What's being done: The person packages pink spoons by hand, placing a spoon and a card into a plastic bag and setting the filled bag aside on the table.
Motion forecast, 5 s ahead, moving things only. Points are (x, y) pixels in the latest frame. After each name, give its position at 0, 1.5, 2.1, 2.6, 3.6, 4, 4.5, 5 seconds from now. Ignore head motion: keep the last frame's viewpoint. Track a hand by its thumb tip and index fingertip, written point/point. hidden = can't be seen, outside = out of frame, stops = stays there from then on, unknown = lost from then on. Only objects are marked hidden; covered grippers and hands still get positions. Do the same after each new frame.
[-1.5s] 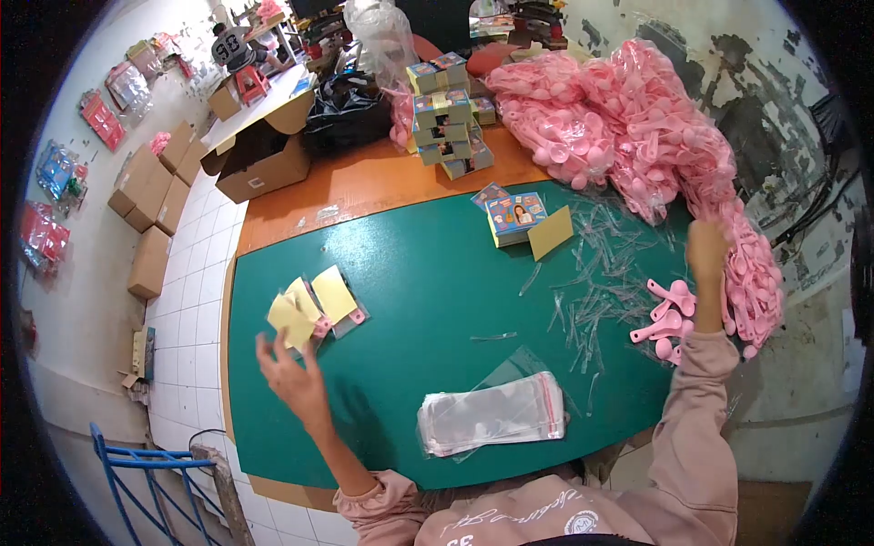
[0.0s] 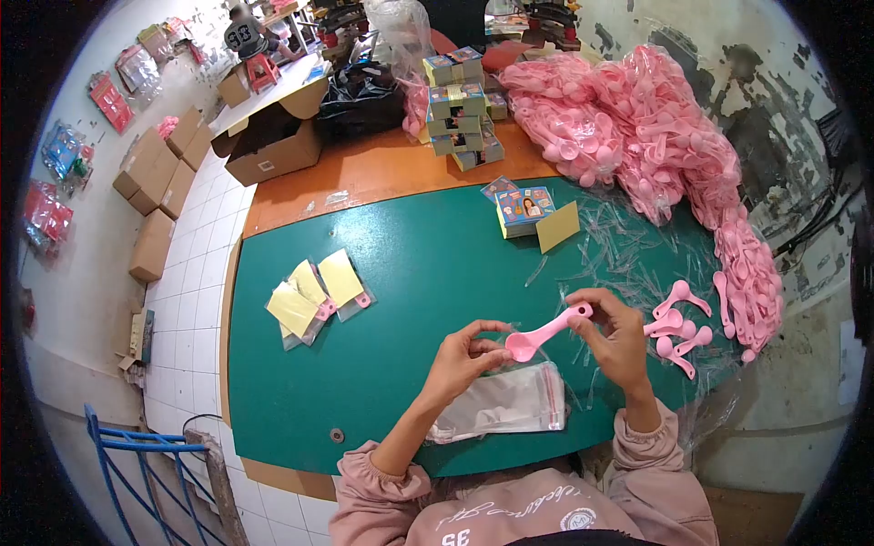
pink plastic spoon: (546, 332) (473, 377) (480, 380) (480, 386) (501, 308) (497, 320) (501, 324) (505, 328)
clear plastic bag: (489, 378) (485, 350) (499, 348) (505, 360) (502, 301) (486, 298) (490, 298) (491, 308)
printed card with yellow back: (557, 227) (565, 254) (532, 305) (533, 334) (494, 296) (488, 283) (489, 285) (491, 292)
left hand: (508, 352)/(506, 331) (480, 326)/(504, 326) (489, 333)/(508, 337) (497, 342)/(510, 349) (459, 316)/(442, 277) (474, 333)/(458, 299) (472, 342)/(469, 306) (480, 346)/(498, 327)
right hand: (572, 319)/(571, 302) (582, 227)/(575, 215) (563, 304)/(558, 261) (559, 320)/(553, 317) (519, 298)/(526, 294) (500, 340)/(494, 319) (484, 362)/(487, 350) (628, 258)/(630, 252)

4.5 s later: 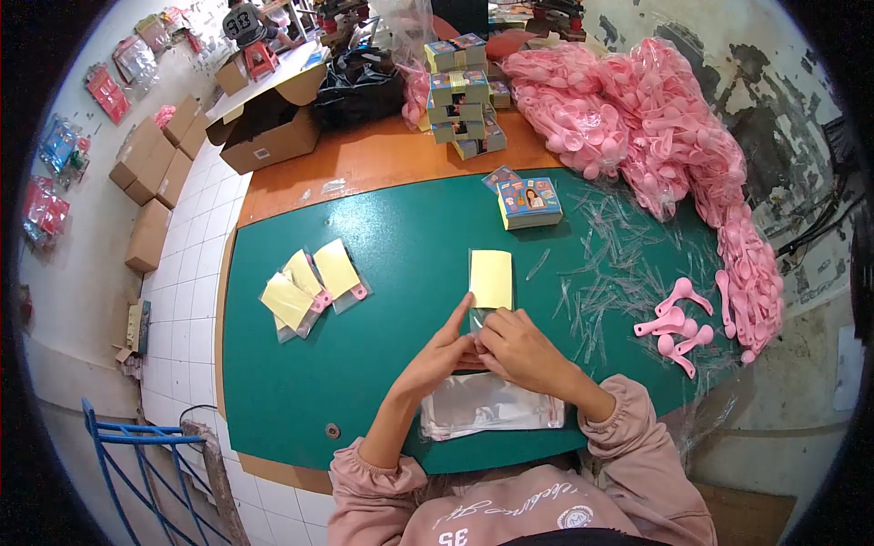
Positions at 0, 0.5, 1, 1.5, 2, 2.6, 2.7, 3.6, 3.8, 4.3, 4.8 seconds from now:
pink plastic spoon: (501, 318) (505, 322) (512, 311) (517, 326) (518, 329) (410, 313) (358, 298) (350, 290) stops
clear plastic bag: (490, 292) (491, 302) (499, 295) (501, 300) (497, 301) (395, 286) (345, 276) (334, 266) stops
printed card with yellow back: (490, 278) (492, 285) (497, 280) (499, 290) (494, 293) (392, 277) (341, 268) (331, 260) stops
pink plastic spoon: (660, 322) (660, 322) (660, 322) (660, 322) (660, 322) (657, 323) (656, 323) (590, 342) (574, 342) (512, 317) (469, 344)
clear plastic bag: hidden hidden hidden hidden hidden hidden hidden (509, 382) (500, 386) (510, 332) (485, 313)
left hand: (472, 337)/(468, 299) (479, 341)/(499, 321) (469, 330)/(493, 330) (491, 341)/(487, 334) (487, 337)/(475, 327) (389, 327)/(382, 288) (355, 323)/(343, 292) (521, 366)/(512, 351) (518, 358)/(514, 340) (497, 319)/(508, 329) (472, 289)/(495, 294)
right hand: (484, 358)/(487, 346) (633, 254)/(635, 248) (521, 328)/(522, 315) (523, 323)/(524, 325) (525, 317)/(532, 315) (634, 322)/(628, 312) (654, 328)/(650, 319) (620, 328)/(625, 315) (609, 325)/(613, 315) (537, 278)/(546, 271) (547, 184)/(559, 179)

